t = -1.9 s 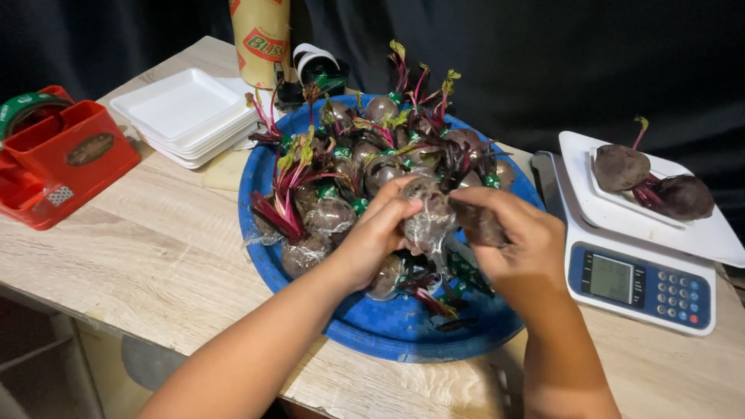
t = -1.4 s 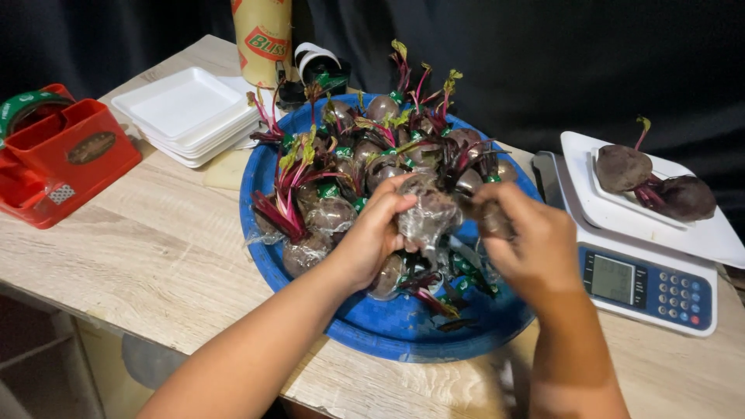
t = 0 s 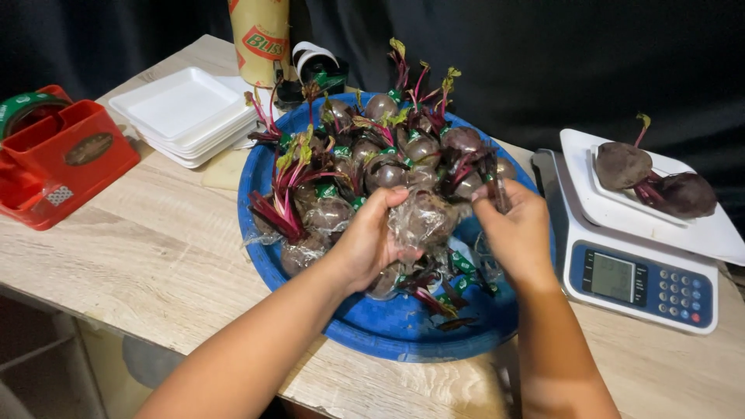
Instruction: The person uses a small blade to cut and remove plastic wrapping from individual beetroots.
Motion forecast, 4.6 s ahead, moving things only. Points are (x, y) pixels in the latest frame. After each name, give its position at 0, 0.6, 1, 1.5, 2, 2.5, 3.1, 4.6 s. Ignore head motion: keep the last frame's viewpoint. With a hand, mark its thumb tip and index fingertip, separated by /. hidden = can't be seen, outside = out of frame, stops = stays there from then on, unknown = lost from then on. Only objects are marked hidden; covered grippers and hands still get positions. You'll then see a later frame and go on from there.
plastic-wrapped beetroot: (421, 221) (429, 222) (435, 220) (430, 218) (427, 214) (427, 214) (436, 231) (429, 227)
utility knife with green trim: (496, 193) (541, 230) (504, 249) (496, 244) (499, 245) (499, 244) (500, 248) (501, 241)
left hand: (403, 190)/(416, 187) (429, 203)/(427, 186) (433, 207)/(434, 184) (435, 219)/(434, 187) (437, 219)/(427, 182) (436, 222)/(426, 183) (432, 222)/(437, 199) (440, 225)/(433, 205)
right hand: (479, 200)/(476, 200) (550, 219)/(528, 193) (505, 246)/(487, 231) (489, 242)/(485, 231) (491, 240)/(488, 230) (488, 240)/(487, 230) (486, 242)/(485, 233) (481, 241)/(497, 225)

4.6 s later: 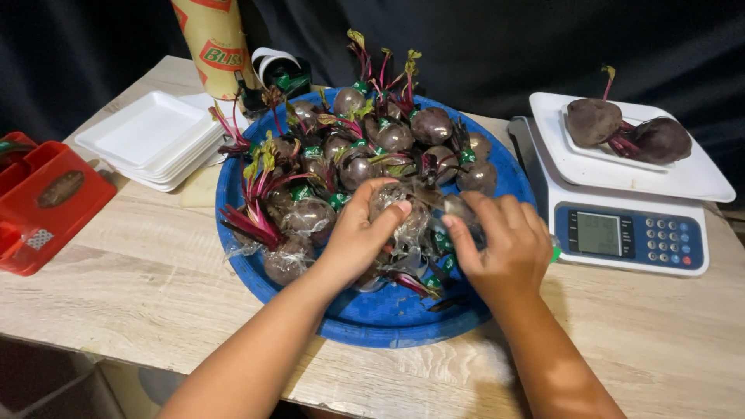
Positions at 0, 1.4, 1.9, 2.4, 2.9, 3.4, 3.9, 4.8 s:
utility knife with green trim: (468, 214) (458, 225) (467, 216) (464, 222) (463, 224) (466, 223) (460, 226) (457, 231)
left hand: (408, 207)/(402, 189) (390, 191)/(387, 183) (379, 180)/(391, 183) (372, 177)/(390, 190) (368, 177)/(398, 205) (370, 176)/(393, 216) (368, 176)/(391, 213) (380, 179)/(391, 215)
right hand: (448, 217)/(462, 199) (452, 219)/(443, 214) (470, 213)/(453, 211) (459, 216)/(453, 211) (453, 218)/(449, 211) (460, 220)/(454, 212) (447, 224)/(447, 217) (444, 227)/(442, 217)

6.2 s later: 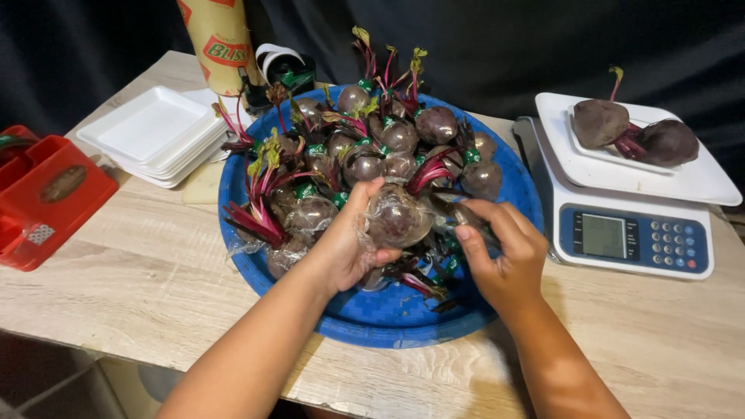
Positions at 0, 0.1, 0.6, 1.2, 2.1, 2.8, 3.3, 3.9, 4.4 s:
plastic-wrapped beetroot: (399, 218) (398, 217) (395, 214) (389, 205) (418, 201) (416, 201) (409, 196) (401, 191) (395, 189)
utility knife with green trim: (471, 221) (469, 224) (483, 215) (490, 219) (482, 220) (477, 218) (483, 215) (479, 204) (483, 216)
left hand: (382, 170)/(396, 214) (382, 170)/(396, 215) (378, 172)/(399, 215) (369, 178)/(399, 188) (416, 213)/(412, 171) (427, 223)/(425, 185) (402, 201)/(405, 180) (410, 206)/(396, 169) (406, 206)/(390, 157)
right hand: (459, 222)/(463, 207) (453, 224)/(458, 209) (471, 211)/(471, 203) (475, 207)/(472, 203) (477, 218)/(473, 205) (473, 212)/(466, 200) (481, 215)/(472, 198) (485, 207)/(472, 198) (479, 214)/(475, 198)

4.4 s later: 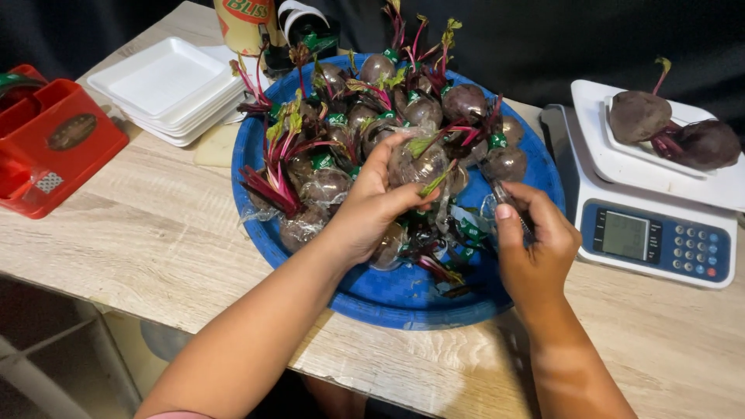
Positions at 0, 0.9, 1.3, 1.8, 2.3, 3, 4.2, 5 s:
utility knife with green trim: (510, 205) (499, 209) (498, 207) (494, 204) (492, 204) (495, 208) (503, 206) (502, 206)
left hand: (429, 188)/(416, 134) (444, 199)/(420, 128) (448, 199)/(422, 129) (434, 183)/(414, 146) (434, 191)/(419, 143) (448, 205)/(428, 139) (446, 197)/(413, 139) (428, 178)/(417, 154)
right hand: (506, 203)/(503, 185) (491, 203)/(489, 191) (493, 202)/(488, 188) (491, 202)/(485, 189) (488, 202)/(486, 188) (485, 202)/(486, 190) (492, 198)/(496, 188) (491, 203)/(487, 192)

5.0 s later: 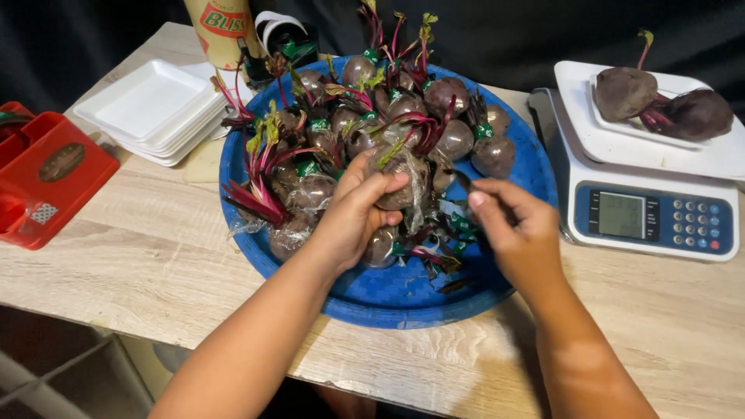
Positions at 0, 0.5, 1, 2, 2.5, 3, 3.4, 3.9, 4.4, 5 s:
plastic-wrapped beetroot: (402, 180) (400, 185) (401, 184) (405, 169) (387, 169) (404, 176) (409, 191) (413, 201) (414, 194) (420, 188)
utility knife with green trim: (487, 198) (481, 200) (492, 200) (549, 179) (548, 172) (549, 165) (536, 211) (499, 215) (493, 210) (497, 216)
left hand: (405, 177)/(396, 153) (405, 164)/(406, 167) (392, 157)/(409, 172) (419, 193)/(396, 138) (419, 188)/(366, 133) (403, 190)/(387, 130) (395, 196)/(408, 159) (387, 202)/(411, 184) (399, 211)/(424, 147) (416, 214)/(414, 142)
right hand: (475, 196)/(471, 185) (466, 194)/(468, 182) (480, 194)/(479, 180) (528, 169)/(552, 151) (534, 172)/(559, 152) (549, 178)/(557, 152) (535, 216)/(537, 186) (490, 221)/(497, 192) (485, 215)/(494, 186) (485, 210)/(499, 185)

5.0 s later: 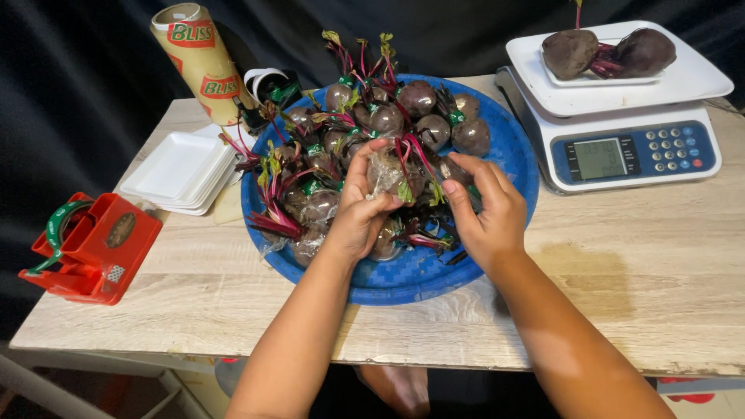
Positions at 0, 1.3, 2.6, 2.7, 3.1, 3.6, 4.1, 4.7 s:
plastic-wrapped beetroot: (396, 177) (401, 181) (405, 184) (405, 184) (407, 186) stops
utility knife with green trim: (459, 182) (472, 225) (478, 228) stops
left hand: (398, 199)/(382, 142) (416, 208)/(395, 148) (418, 212)/(397, 149) (418, 213)/(398, 149) (421, 215)/(401, 152) (420, 215)/(404, 152) (419, 213)/(402, 151) (423, 216)/(408, 155)
right hand: (448, 179)/(453, 157) (461, 190)/(446, 148) (464, 187)/(450, 157) (462, 187)/(451, 157) (462, 184)/(452, 159) (462, 182)/(456, 164) (458, 183)/(455, 152) (460, 178)/(460, 153)

